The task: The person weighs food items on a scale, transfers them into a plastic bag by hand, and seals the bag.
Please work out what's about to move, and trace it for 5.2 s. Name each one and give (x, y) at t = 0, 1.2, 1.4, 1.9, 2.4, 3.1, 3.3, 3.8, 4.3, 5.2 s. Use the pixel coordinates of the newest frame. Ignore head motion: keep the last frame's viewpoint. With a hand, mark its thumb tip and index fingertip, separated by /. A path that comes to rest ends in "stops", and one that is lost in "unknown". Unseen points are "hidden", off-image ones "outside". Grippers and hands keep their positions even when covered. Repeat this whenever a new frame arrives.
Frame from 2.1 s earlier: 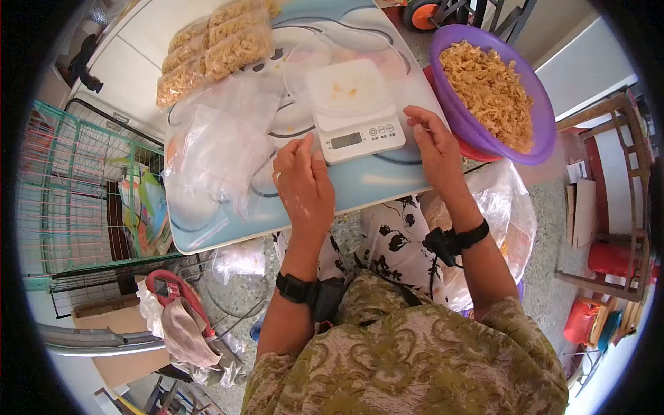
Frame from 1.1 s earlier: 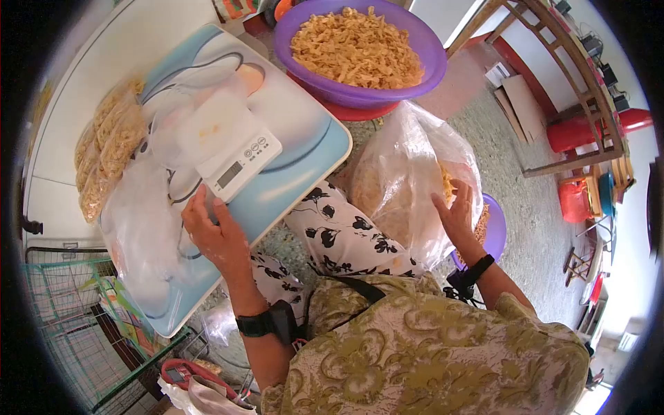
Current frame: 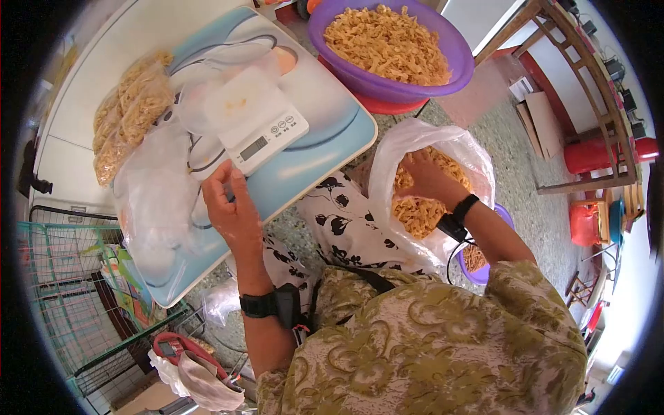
large handful of dried noodles: hidden (425, 180) (432, 179) (439, 181) (450, 182) (461, 179) (474, 175) (501, 139) (411, 19) (211, 45)
right hand: (402, 193)/(398, 152) (422, 195)/(423, 163) (429, 192)/(433, 165) (437, 190)/(437, 164) (458, 189)/(450, 171) (462, 188)/(454, 177) (482, 177)/(466, 162) (523, 139)/(498, 124) outside (190, 48)/(191, 42)

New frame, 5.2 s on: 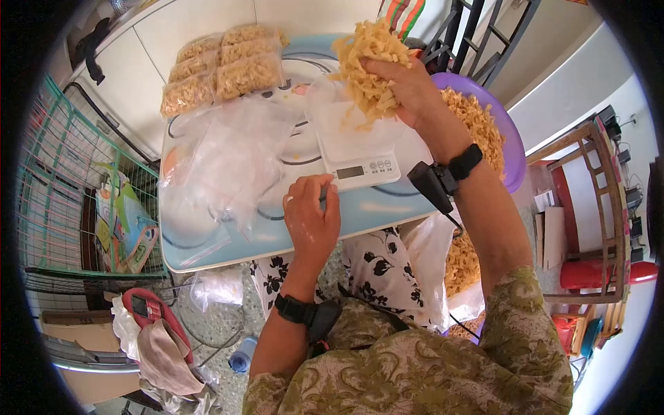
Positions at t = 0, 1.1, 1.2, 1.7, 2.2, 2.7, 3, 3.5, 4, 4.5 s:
large handful of dried noodles: (371, 67) (350, 108) (350, 109) (357, 107) stops
right hand: (364, 59)/(359, 52) (360, 127)/(346, 83) (366, 120)/(350, 80) (444, 96)/(433, 91) (424, 145)/(418, 137) (420, 147)/(415, 138) (416, 149)/(414, 139) (413, 148)/(411, 142) (412, 151)/(408, 147) (482, 126)/(483, 121)

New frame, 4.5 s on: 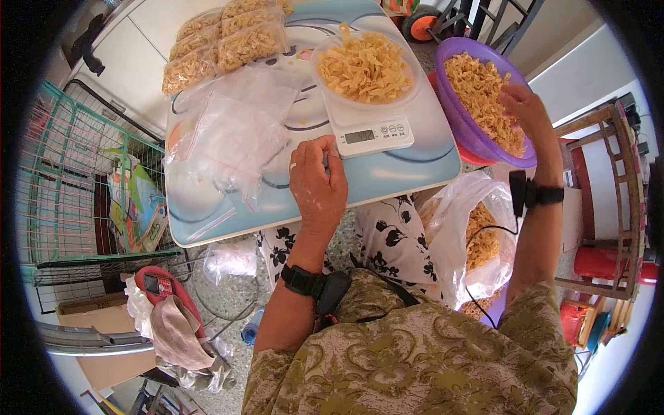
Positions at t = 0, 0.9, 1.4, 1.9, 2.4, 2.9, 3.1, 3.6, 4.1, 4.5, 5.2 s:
small bunch of dried noodles: hidden hidden hidden (508, 102) (516, 91) (515, 87) (514, 76) (452, 9) (369, 46) (370, 53) hidden
left hand: (333, 148)/(332, 143) (329, 144)/(330, 141) (330, 144)/(331, 141) (327, 145)/(321, 134) (327, 147)/(315, 128) (328, 146)/(317, 130) stops
right hand: (501, 93)/(502, 88) (485, 123)/(486, 114) (488, 127)/(485, 117) (507, 99)/(508, 106) (520, 86)/(518, 90) (521, 86)/(514, 77) (528, 74)/(518, 62) (466, 2)/outside (375, 45)/(372, 28) (410, 47)/(391, 25) (438, 134)/(432, 126)

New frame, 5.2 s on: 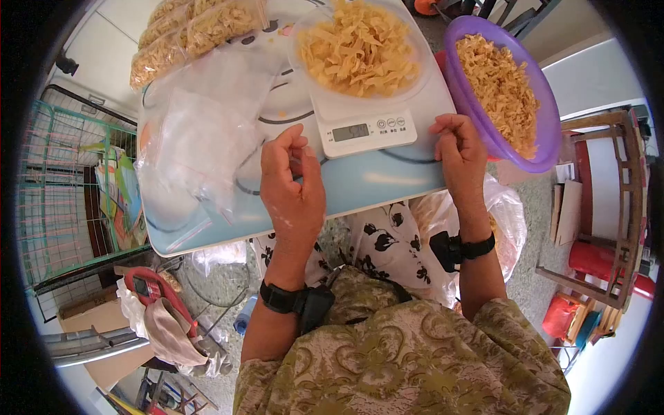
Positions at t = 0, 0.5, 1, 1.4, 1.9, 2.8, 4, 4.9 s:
left hand: (308, 148)/(300, 128) (309, 146)/(300, 130) (313, 146)/(307, 133) (311, 147)/(304, 134) (309, 148)/(304, 133) (279, 138)/(276, 127) stops
right hand: (445, 130)/(439, 119) (445, 132)/(439, 122) (447, 132)/(439, 124) (447, 133)/(439, 125) (445, 133)/(439, 124) (509, 90)/(505, 81) (481, 54)/(482, 53) (389, 31)/(388, 20)

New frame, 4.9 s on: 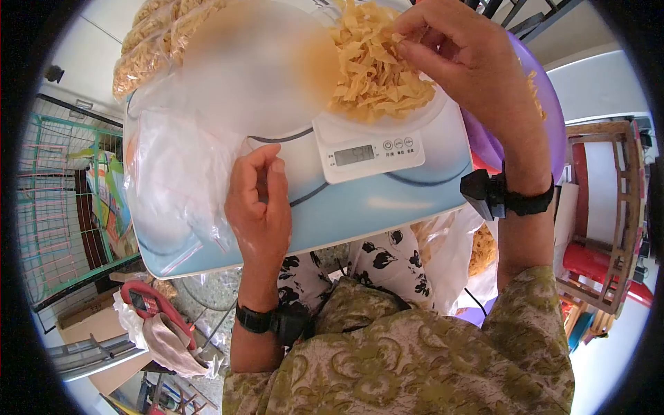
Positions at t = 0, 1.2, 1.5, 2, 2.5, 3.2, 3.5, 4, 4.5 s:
pinch of dried noodle pieces: (396, 39) (466, 38) (466, 38) (465, 40) (496, 35) hidden hidden hidden hidden
right hand: (407, 47)/(407, 33) outside outside outside (512, 7)/(505, 1) (523, 64)/(524, 52) (442, 46)/(435, 23) (383, 55)/(376, 33) outside

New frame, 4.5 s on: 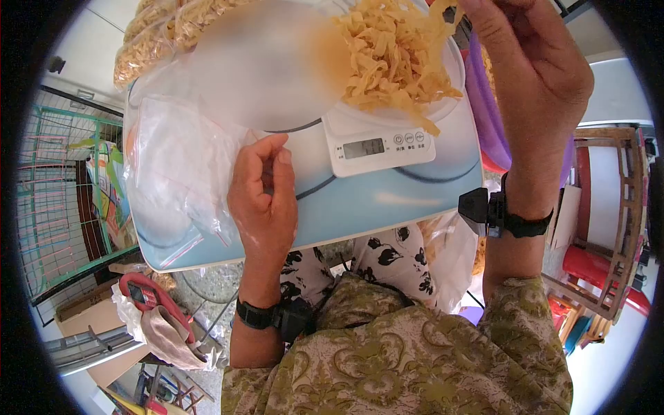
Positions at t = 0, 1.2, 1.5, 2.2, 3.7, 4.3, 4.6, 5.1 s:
tangled dried noodle strand: (419, 116) (419, 116) (419, 116) (419, 116) (419, 116) (424, 115) (449, 99) (497, 67)
right hand: outside outside outside (482, 61)/(478, 39) (430, 150)/(454, 125) (425, 136)/(441, 119) (454, 117)/(470, 111) (504, 94)/(520, 87)

